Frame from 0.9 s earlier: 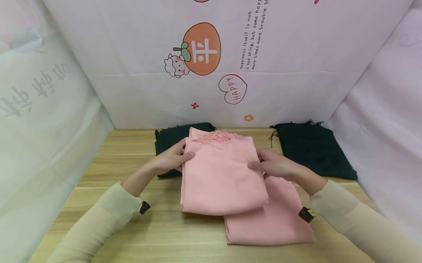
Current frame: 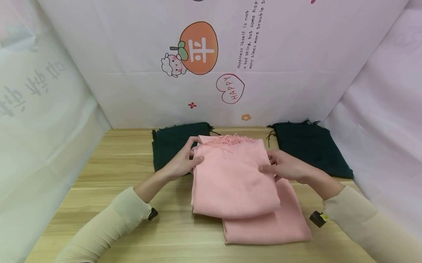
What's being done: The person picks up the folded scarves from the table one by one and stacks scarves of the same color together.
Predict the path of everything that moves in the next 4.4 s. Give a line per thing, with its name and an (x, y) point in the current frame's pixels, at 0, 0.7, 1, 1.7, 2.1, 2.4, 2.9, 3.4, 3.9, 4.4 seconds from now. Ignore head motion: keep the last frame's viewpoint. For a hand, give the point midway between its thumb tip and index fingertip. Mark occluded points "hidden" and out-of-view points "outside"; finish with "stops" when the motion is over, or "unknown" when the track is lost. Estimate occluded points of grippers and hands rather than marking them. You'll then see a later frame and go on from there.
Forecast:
folded pink scarf: (233, 176) (239, 177) (245, 179) (260, 189) (264, 195) (265, 197) stops
left hand: (208, 149) (211, 149) (216, 150) (228, 160) (233, 165) (234, 167) (234, 173) (235, 175) (235, 176) (218, 169)
right hand: (262, 166) (269, 167) (276, 170) (289, 177) (294, 181) (294, 183) (291, 185) (291, 189) (294, 189) (294, 164)

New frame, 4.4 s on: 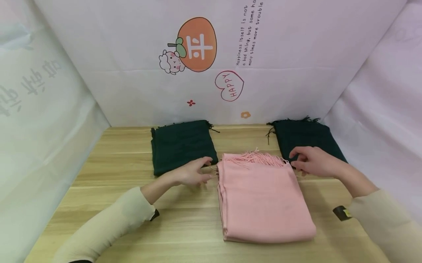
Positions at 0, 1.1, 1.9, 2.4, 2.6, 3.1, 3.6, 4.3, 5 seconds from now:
left hand: (217, 167) (178, 145) (166, 139) (157, 137) (156, 138) (158, 139) (159, 134) (165, 133) (166, 136)
right hand: (294, 162) (256, 143) (241, 135) (231, 130) (228, 129) (221, 130) (215, 133) (211, 131) (206, 135)

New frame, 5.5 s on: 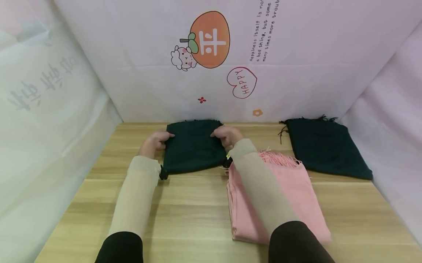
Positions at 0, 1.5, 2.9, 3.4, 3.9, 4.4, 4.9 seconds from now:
folded dark green scarf: (194, 146) (192, 140) (187, 150) (185, 154) (186, 160) (186, 169) (186, 181)
left hand: (174, 135) (171, 122) (169, 130) (167, 133) (168, 141) (170, 148) (169, 159)
right hand: (217, 134) (220, 127) (216, 139) (216, 144) (219, 148) (220, 160) (221, 170)

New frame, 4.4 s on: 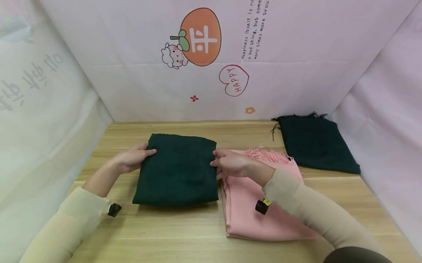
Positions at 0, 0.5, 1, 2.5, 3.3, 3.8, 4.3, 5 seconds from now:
folded dark green scarf: (179, 169) (179, 180) (179, 189) (175, 194) stops
left hand: (162, 148) (161, 159) (161, 168) (152, 181) (195, 144) (220, 131) (241, 121) (267, 121)
right hand: (213, 158) (214, 168) (212, 179) (220, 175) (257, 149) (288, 139) (309, 135) (323, 134)

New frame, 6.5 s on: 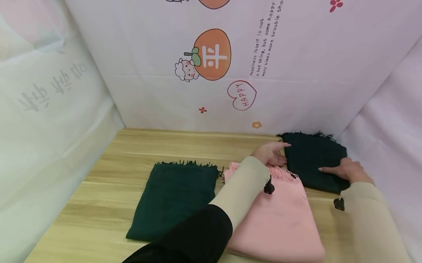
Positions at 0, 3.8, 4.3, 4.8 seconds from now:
folded dark green scarf: (318, 161) (317, 143) (308, 142) (300, 141)
left hand: (292, 151) (288, 124) (281, 123) (273, 121)

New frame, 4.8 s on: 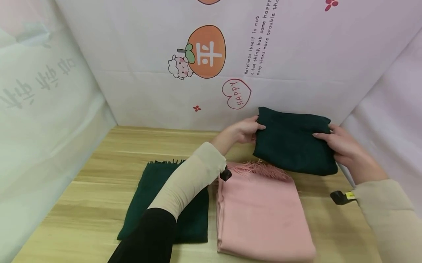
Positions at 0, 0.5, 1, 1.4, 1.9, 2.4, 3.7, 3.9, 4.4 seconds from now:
folded dark green scarf: (295, 141) (286, 140) (277, 139) (269, 139) (256, 139) (246, 140) (214, 146) (208, 148) (197, 155)
left hand: (267, 121) (260, 120) (252, 120) (244, 120) (233, 121) (222, 122) (193, 127) (188, 128) (175, 135)
right hand: (318, 126) (309, 125) (300, 125) (292, 125) (286, 124) (275, 126) (241, 137) (236, 140) (225, 149)

